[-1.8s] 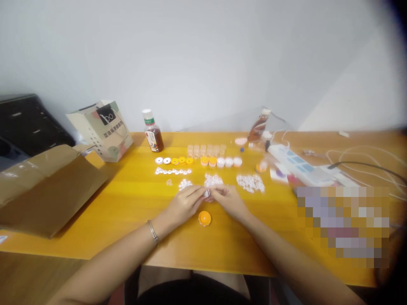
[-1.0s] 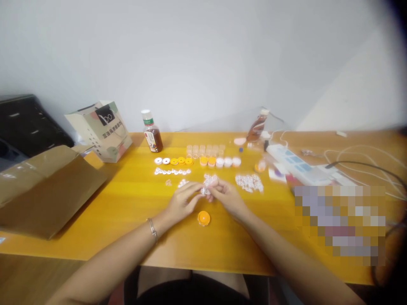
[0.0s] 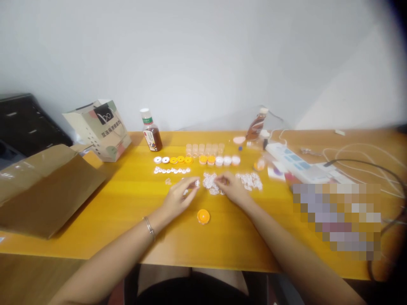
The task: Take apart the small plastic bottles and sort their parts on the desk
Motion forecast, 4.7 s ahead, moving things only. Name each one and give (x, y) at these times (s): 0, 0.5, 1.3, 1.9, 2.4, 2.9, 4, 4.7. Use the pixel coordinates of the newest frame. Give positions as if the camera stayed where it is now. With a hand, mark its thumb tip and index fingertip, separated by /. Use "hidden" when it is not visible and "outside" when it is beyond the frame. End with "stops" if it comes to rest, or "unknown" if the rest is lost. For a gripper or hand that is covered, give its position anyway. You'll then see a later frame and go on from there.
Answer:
white plastic pump core: (197, 183) (202, 188) (205, 193) (203, 196) (202, 194) (202, 192) hidden hidden
left hand: (195, 190)/(199, 179) (202, 192)/(205, 183) (204, 191)/(205, 199) (204, 194)/(206, 201) (203, 192)/(204, 200) (202, 191)/(203, 197) (200, 231)/(206, 210) (202, 227)/(204, 212)
right hand: (216, 181)/(216, 182) (206, 187)/(205, 187) (208, 185)/(209, 192) (205, 192)/(206, 194) (217, 178)/(220, 184) (212, 177)/(210, 178) unknown

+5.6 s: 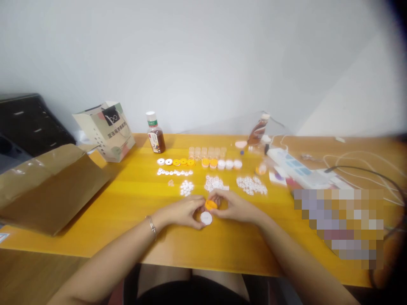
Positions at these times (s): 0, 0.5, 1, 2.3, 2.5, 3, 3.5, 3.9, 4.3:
orange round cap: (211, 205) (248, 165) (245, 165) stops
left hand: (203, 226)/(207, 213) (202, 225)/(208, 214) (203, 225)/(208, 214) (204, 222)/(201, 218) (204, 217)/(202, 216) (182, 186)/(185, 188) (196, 196)/(198, 196) (208, 215)/(205, 214) (209, 214)/(206, 214)
right hand: (214, 208)/(210, 201) (248, 168)/(250, 168) (244, 167)/(244, 164) (208, 225)/(208, 217) (208, 223)/(208, 217) (209, 223)/(208, 216) (208, 222)/(208, 215) (204, 223)/(210, 214) (203, 222)/(211, 214)

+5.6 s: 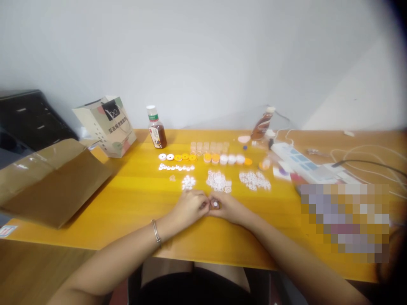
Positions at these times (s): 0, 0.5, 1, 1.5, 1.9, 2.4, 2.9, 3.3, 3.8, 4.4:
left hand: (208, 205)/(207, 208) (207, 208)/(209, 204) (206, 211)/(209, 207) (205, 210)/(208, 206) (207, 207)/(205, 206) (202, 208)/(204, 211) (205, 207)/(206, 207) (199, 192)/(199, 193) (170, 180)/(170, 182) (185, 184)/(181, 186)
right hand: (206, 212)/(211, 208) (211, 199)/(210, 200) (197, 181)/(193, 181) (213, 203)/(207, 199) (208, 214)/(208, 207) stops

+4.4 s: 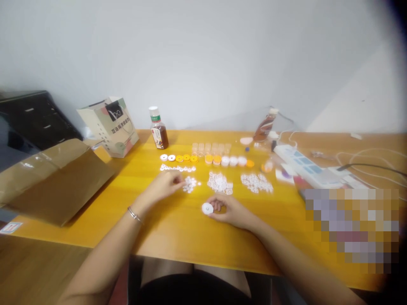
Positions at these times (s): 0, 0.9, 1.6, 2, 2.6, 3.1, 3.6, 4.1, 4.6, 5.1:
white plastic ring disc: (207, 208) (155, 159) stops
small white round plug: hidden (206, 210) (206, 210) (207, 211) (163, 172) stops
orange round cap: (267, 169) (267, 169) (268, 166) (268, 165) (207, 213) (209, 209) stops
clear plastic bottle cover: (269, 164) (269, 164) (270, 162) (270, 161) (208, 208) stops
left hand: (186, 185)/(182, 186) (154, 161)/(155, 163) (202, 203)/(208, 193) (206, 212)/(212, 214) (165, 172)/(165, 169) (212, 222)/(205, 210) (209, 217)/(203, 211) (207, 219)/(209, 209) (207, 220)/(212, 207) (207, 220)/(207, 209)
right hand: (210, 214)/(208, 207) (217, 192)/(215, 192) unknown

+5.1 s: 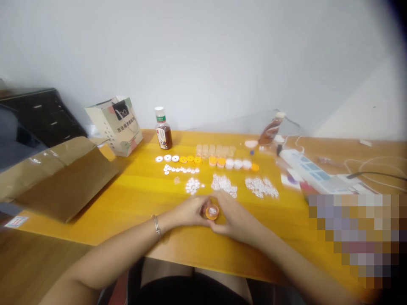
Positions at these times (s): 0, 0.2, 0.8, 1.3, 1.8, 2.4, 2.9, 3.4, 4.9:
clear plastic bottle cover: (212, 208) (212, 209) (212, 209) (212, 210) (212, 210) (213, 203) (239, 150) (236, 150) (233, 151)
white plastic pump core: (212, 210) (213, 211) (213, 211) (213, 212) (213, 212) (212, 211) (212, 212) (212, 211) (211, 192)
left hand: (210, 224)/(210, 212) (210, 223)/(209, 212) (210, 224)/(210, 211) (210, 224)/(211, 212) (208, 223)/(210, 213) (209, 224)/(211, 213) (210, 225)/(209, 213) (210, 224)/(208, 213) (208, 193)/(214, 186)
right hand: (214, 217)/(210, 209) (214, 218)/(210, 215) (212, 217)/(212, 211) (213, 222)/(209, 212) (216, 217)/(212, 217) (219, 205)/(216, 205) (238, 154)/(237, 149) (231, 153)/(237, 149) (212, 194)/(211, 198)

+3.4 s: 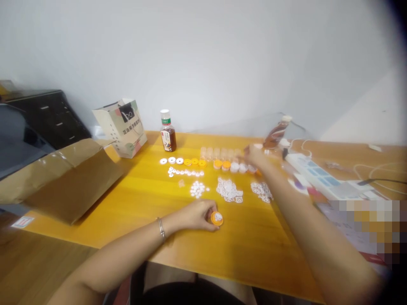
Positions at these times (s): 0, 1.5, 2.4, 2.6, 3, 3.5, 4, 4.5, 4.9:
white plastic pump core: (218, 216) (219, 197) (219, 202) (220, 202) (218, 195) (218, 197) (210, 188) (211, 188) (218, 195)
left hand: (217, 230)/(214, 218) (215, 198)/(221, 190) (216, 204)/(221, 199) (217, 205)/(221, 199) (215, 198)/(217, 191) (215, 201)/(220, 193) (209, 194)/(212, 185) (210, 195)/(215, 185) (218, 200)/(220, 190)
right hand: (237, 157)/(243, 152) (220, 199)/(218, 203) (219, 199)/(216, 201) (220, 200)/(216, 202) (223, 193)/(223, 193) (222, 193)/(226, 196) (241, 182)/(241, 185) (239, 184)/(244, 193) (223, 194)/(221, 195)

